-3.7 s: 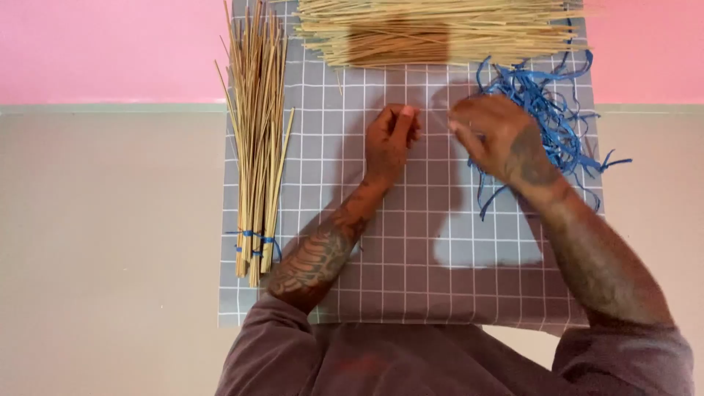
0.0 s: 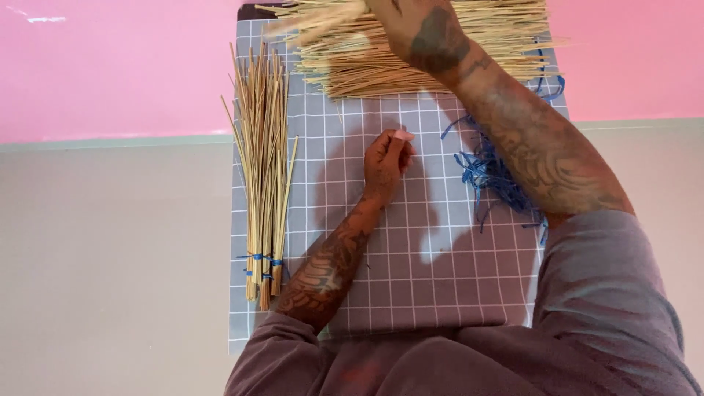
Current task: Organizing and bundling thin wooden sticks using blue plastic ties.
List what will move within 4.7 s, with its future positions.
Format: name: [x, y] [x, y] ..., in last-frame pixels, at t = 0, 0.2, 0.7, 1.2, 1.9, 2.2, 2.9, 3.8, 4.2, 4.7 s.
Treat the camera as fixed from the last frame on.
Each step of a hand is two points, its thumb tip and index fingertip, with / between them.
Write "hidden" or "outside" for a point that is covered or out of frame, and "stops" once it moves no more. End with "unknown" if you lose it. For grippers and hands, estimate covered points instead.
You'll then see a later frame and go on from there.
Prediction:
bunch of thin wooden sticks: [347, 13] [397, 69] [462, 74] [411, 97] [397, 96] [388, 98] [383, 110] [383, 110] [385, 110] [398, 114]
left hand: [400, 136]/[412, 140] [372, 125]/[400, 128] [416, 146]/[424, 154] [410, 122]/[425, 130] [401, 144]/[419, 142] [396, 143]/[415, 135] [395, 156]/[410, 148] [396, 161]/[406, 148] [392, 154]/[405, 143] [405, 155]/[419, 157]
right hand: [375, 3]/outside [371, 83]/[373, 85] [422, 130]/[413, 125] [392, 226]/[441, 148] [410, 171]/[431, 135] [405, 160]/[424, 141] [402, 170]/[398, 173] [402, 173]/[399, 178] [406, 171]/[403, 168] [400, 174]/[399, 169]

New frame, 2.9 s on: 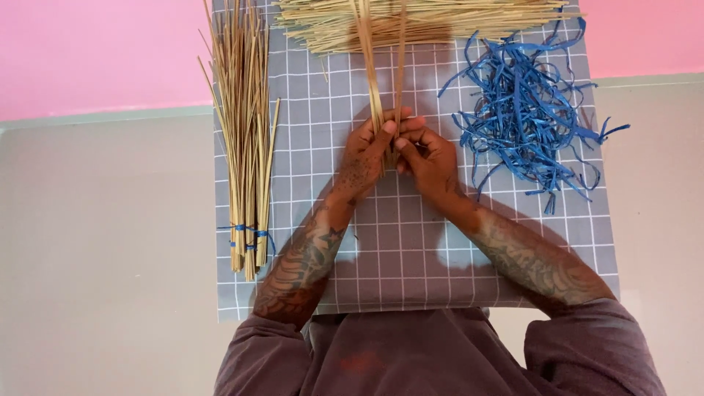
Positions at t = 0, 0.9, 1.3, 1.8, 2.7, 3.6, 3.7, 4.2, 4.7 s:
bunch of thin wooden sticks: [374, 68] [375, 68] [377, 68] [391, 71] [398, 75] [393, 79] [394, 79] [402, 82] [403, 83]
left hand: [390, 121]/[407, 111] [392, 126]/[403, 111] [387, 120]/[402, 106] [401, 120]/[418, 121] [402, 118]/[421, 118] [394, 121]/[417, 105] [392, 122]/[415, 101] [384, 119]/[409, 103] [385, 119]/[411, 114]
right hand: [400, 137]/[395, 140] [400, 140]/[398, 145] [404, 138]/[401, 134] [397, 142]/[397, 135] [392, 142]/[395, 148] [389, 148]/[391, 150] [391, 147]/[392, 148] [398, 141]/[392, 144] [401, 143]/[392, 147]

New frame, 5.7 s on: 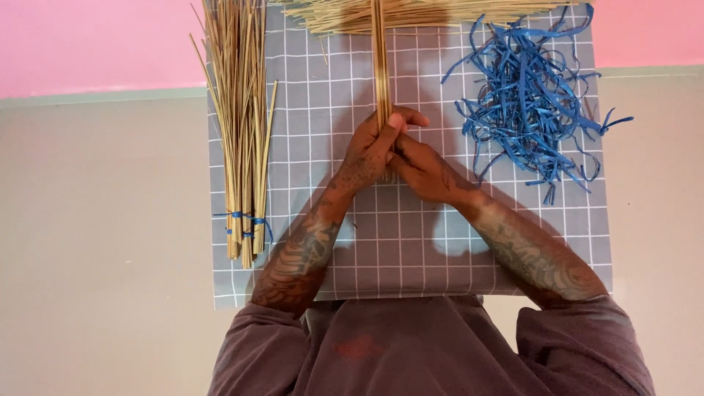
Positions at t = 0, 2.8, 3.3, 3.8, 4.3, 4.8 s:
bunch of thin wooden sticks: [381, 68] [288, 27] [291, 24] [316, 33] [346, 58] [377, 57]
left hand: [397, 116]/[405, 136] [329, 101]/[356, 96] [335, 100]/[359, 92] [335, 94]/[364, 93] [380, 120]/[399, 120] [407, 129]/[419, 124]

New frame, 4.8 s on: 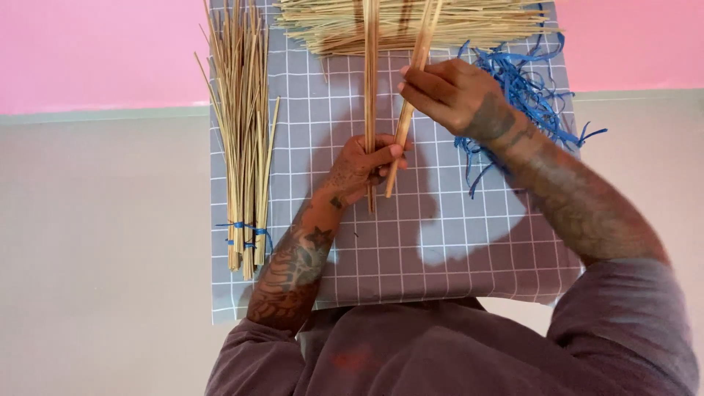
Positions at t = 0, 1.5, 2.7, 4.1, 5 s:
bunch of thin wooden sticks: [371, 88] [374, 93] [368, 92] [360, 96] [357, 79]
small bunch of thin wooden sticks: [418, 66] [407, 73] [431, 80] [443, 82] [388, 72]
left hand: [397, 149]/[407, 146] [403, 143]/[406, 147] [403, 150]/[405, 147] [398, 144]/[399, 150] [390, 142]/[384, 117]
right hand: [420, 90]/[404, 86] [405, 127]/[404, 127] [414, 121]/[412, 123] [434, 108]/[418, 121] [379, 126]/[375, 135]

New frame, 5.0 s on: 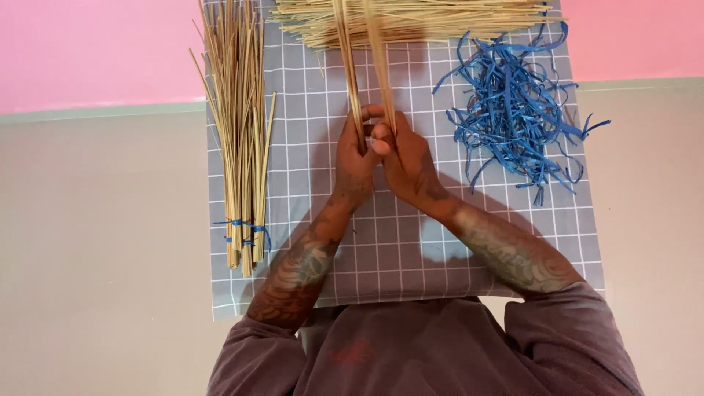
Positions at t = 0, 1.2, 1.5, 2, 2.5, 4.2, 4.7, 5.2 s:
bunch of thin wooden sticks: [350, 72] [280, 74] [213, 92] [267, 176] [363, 182] [344, 215] [346, 213] [333, 220]
single thin wooden stick: hidden hidden hidden hidden hidden hidden outside [397, 130]
left hand: [386, 139]/[380, 110] [340, 121]/[354, 124] [317, 126]/[332, 123] [365, 186]/[379, 187] [372, 183]/[384, 167] [374, 167]/[386, 162] [370, 164]/[374, 181] [368, 148]/[380, 159]
right hand: [372, 125]/[369, 134] [403, 161]/[389, 119] [372, 164]/[369, 136] [405, 145]/[399, 135] [396, 152]/[386, 144] unknown

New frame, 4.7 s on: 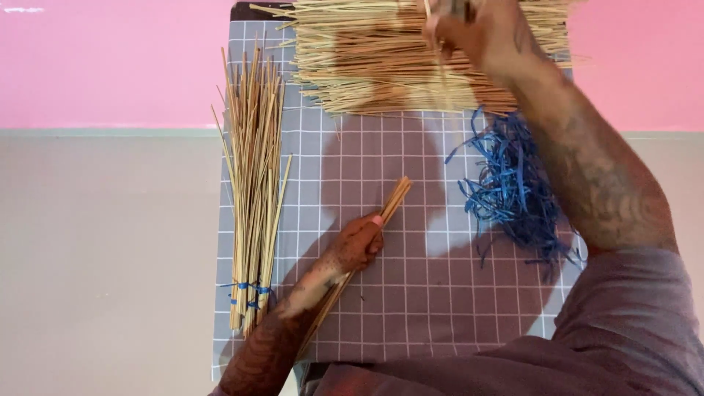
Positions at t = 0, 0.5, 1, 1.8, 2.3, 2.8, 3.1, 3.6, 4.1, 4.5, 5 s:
bunch of thin wooden sticks: [350, 270] [337, 281] [335, 280] [336, 283] [332, 282] [335, 285] stops
single thin wooden stick: [433, 33] [405, 195] [375, 214] hidden hidden hidden hidden hidden hidden hidden hidden
single thin wooden stick: hidden hidden hidden hidden hidden hidden [441, 6] [388, 217] [368, 236] hidden hidden
left hand: [377, 220]/[379, 238] [377, 214]/[387, 222] [376, 226]/[389, 216] [374, 228]/[391, 208] [373, 224]/[392, 208] [373, 226]/[391, 211] [363, 211]/[390, 211] [373, 222]/[382, 227] [383, 234]/[386, 230] [375, 223]/[392, 216] [360, 208]/[394, 214]
right hand: [426, 27]/[432, 32] [391, 217]/[395, 207] [447, 131]/[451, 113] outside outside outside [446, 21]/[450, 25] [377, 226]/[379, 210] [432, 125]/[442, 97] [419, 111]/[414, 101] [453, 53]/[449, 45]

